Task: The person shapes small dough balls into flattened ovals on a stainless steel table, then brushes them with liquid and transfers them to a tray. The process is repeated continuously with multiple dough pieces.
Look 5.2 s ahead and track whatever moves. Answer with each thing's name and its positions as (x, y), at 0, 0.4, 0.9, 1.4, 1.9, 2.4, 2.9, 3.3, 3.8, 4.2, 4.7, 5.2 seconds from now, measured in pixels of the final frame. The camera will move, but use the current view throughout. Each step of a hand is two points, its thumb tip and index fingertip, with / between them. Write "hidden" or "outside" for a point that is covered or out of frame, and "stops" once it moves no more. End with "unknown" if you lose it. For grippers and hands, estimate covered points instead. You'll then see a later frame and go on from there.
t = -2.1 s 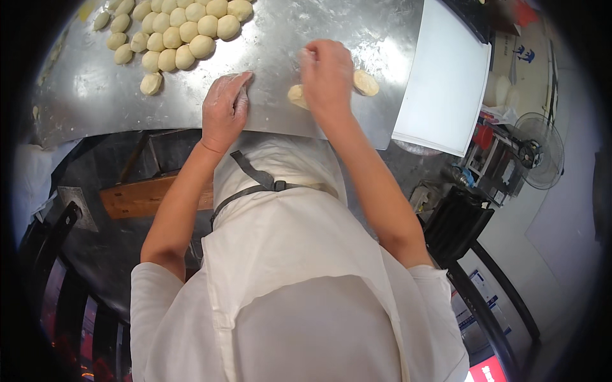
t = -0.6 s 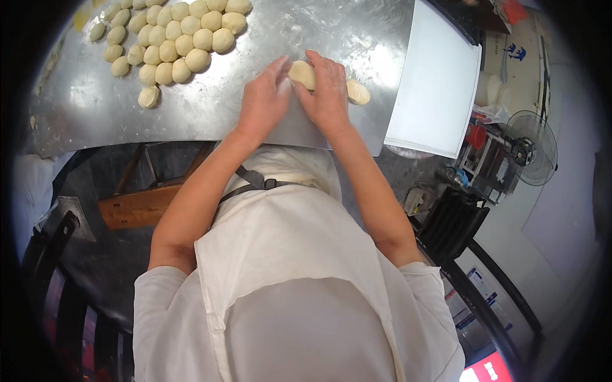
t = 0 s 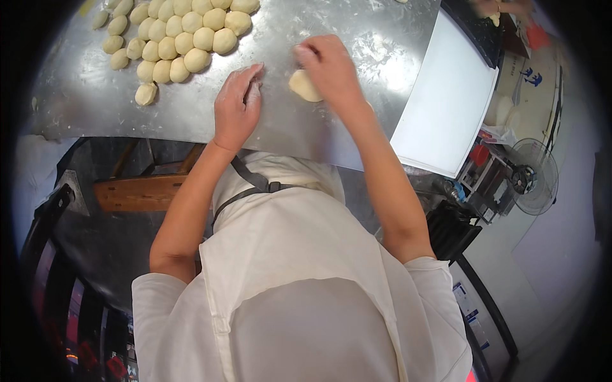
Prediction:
flattened oval dough piece: (305, 86) (338, 55) (414, 3) stops
oval dough piece: (362, 108) (362, 108) (362, 108) (362, 108) (368, 96) (373, 85) (372, 83) (370, 81) (367, 86) (360, 72) (356, 70) (355, 75)
left hand: (252, 84)/(261, 63) (244, 100)/(256, 76) (233, 115)/(246, 86) (241, 100)/(255, 74) (259, 86)/(274, 68) (264, 86)/(279, 72) (332, 81)/(341, 52) (345, 84)/(362, 56) (348, 94)/(358, 73) (346, 74)/(343, 61) (321, 72)/(322, 55) (313, 75)/(324, 62)
right hand: (293, 59)/(306, 50) (333, 51)/(338, 39) (415, 12)/(422, 7) (420, 30)/(422, 21) (341, 73)/(358, 54) (361, 94)/(370, 88) (350, 46)/(373, 30) (387, 76)/(384, 66) (378, 102)/(376, 86) (368, 79)/(362, 64) (351, 78)/(363, 57) (341, 75)/(359, 66)

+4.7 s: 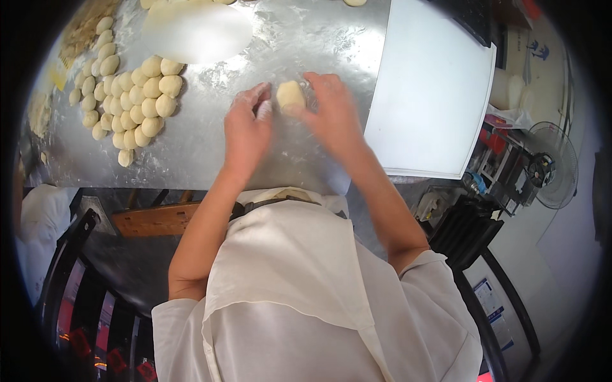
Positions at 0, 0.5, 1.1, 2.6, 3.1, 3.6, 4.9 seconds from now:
oval dough piece: (291, 96) (295, 100) (290, 97) (337, 14) stops
small dough piece: (172, 65) (172, 65) (172, 65) hidden (212, 90) (223, 128) (247, 139)
small dough piece: (152, 66) (152, 66) (152, 66) (152, 66) (155, 64) (282, 112) (299, 130)
left hand: (267, 103)/(267, 84) (260, 109)/(267, 91) (240, 127)/(251, 108) (189, 77)/(183, 51) (228, 99)/(220, 73) (235, 137)/(227, 109) (251, 144)/(247, 117)
right hand: (298, 101)/(308, 74) (290, 99)/(310, 83) (295, 59)/(311, 45) (268, 51)/(267, 40) (164, 67)/(155, 54) (286, 120)/(290, 96) (304, 134)/(304, 118)

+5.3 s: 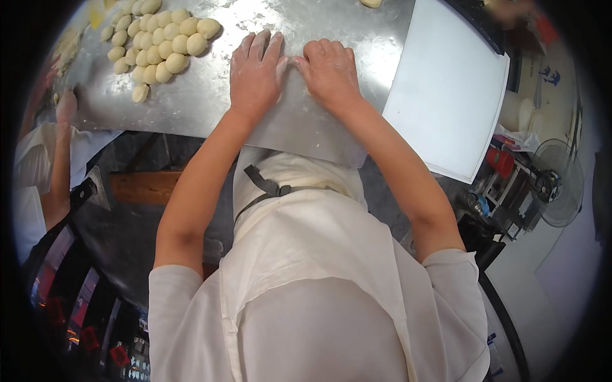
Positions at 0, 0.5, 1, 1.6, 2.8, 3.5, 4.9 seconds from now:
small dough piece: (267, 92) (266, 92) (265, 90) (271, 91) (262, 95) (313, 0) outside
small dough piece: (322, 89) (322, 86) (323, 88) (322, 93) (324, 97) (382, 39) (393, 5)
left hand: (285, 57)/(280, 32) (268, 73)/(262, 51) (262, 102)/(261, 86) (281, 95)/(286, 66) (257, 108)/(255, 90) (313, 26)/(316, 7) (370, 45)/(386, 17)
right hand: (294, 62)/(307, 55) (314, 68)/(319, 57) (326, 104)/(335, 89) (313, 102)/(327, 82) (326, 90)/(335, 75) (378, 42)/(391, 34) (392, 29)/(404, 14)

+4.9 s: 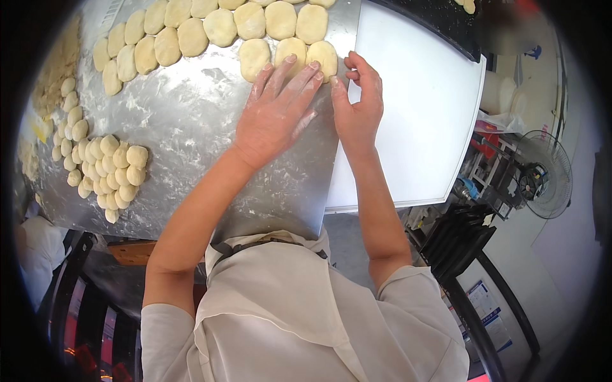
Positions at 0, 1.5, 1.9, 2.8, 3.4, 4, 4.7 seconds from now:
round dough ball: (138, 157) (186, 202) (176, 192) (181, 174) (169, 180) stops
round dough ball: (135, 175) (143, 166) (212, 148) (213, 144) (204, 153) stops
left hand: (306, 111)/(318, 74) (201, 203)/(185, 188) (190, 186)/(173, 173) (196, 177)/(177, 156) (169, 181)/(163, 162) (179, 193)/(176, 173) (179, 191)/(177, 172)
right hand: (330, 83)/(342, 57) (154, 169)/(151, 143) (220, 148)/(223, 124) (220, 155)/(212, 131) (172, 18)/outside unknown

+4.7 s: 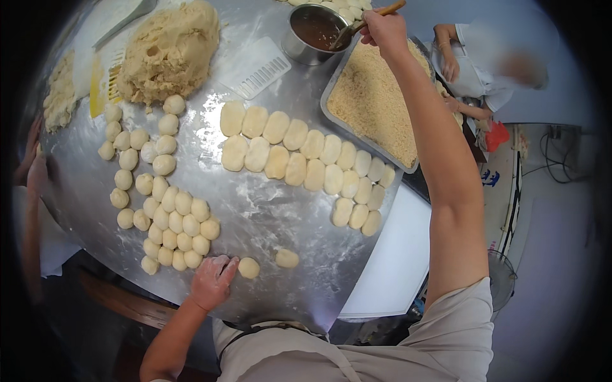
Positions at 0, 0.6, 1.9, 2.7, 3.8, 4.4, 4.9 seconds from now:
wooden-handled pastry brush: (363, 23) (331, 44) (232, 199) (392, 186) (312, 189) (366, 32) hidden
right hand: (365, 14)/(366, 17) (332, 42)/(330, 37) (239, 220)/(225, 209) (387, 185)/(391, 177) (306, 213)/(305, 201) (377, 26)/(368, 27) (368, 22)/(359, 24)

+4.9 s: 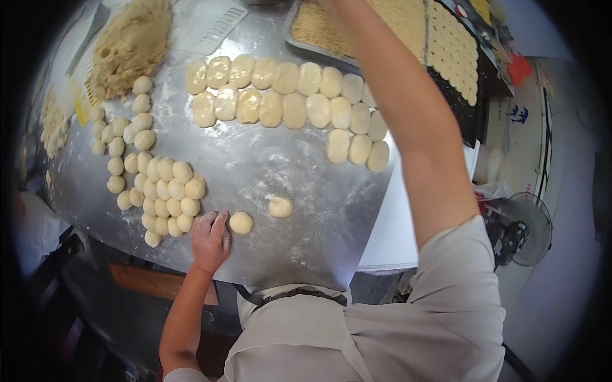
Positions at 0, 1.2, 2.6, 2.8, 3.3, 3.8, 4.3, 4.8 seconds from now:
wooden-handled pastry brush: hidden (371, 158) (427, 171) (309, 175) (422, 135) (307, 93) (256, 113) (352, 71)
left hand: (222, 232)/(225, 213) (214, 223)/(216, 209) (214, 220)/(218, 205) (215, 218)/(219, 204) (220, 218)/(224, 204) (216, 224)/(220, 209) (218, 229)/(221, 213) (227, 233)/(230, 213)
right hand: outside (369, 173)/(367, 161) (419, 171)/(425, 162) (301, 190)/(298, 179) (422, 128)/(419, 122) (307, 81)/(302, 80) (248, 125)/(244, 119) (355, 60)/(353, 59)

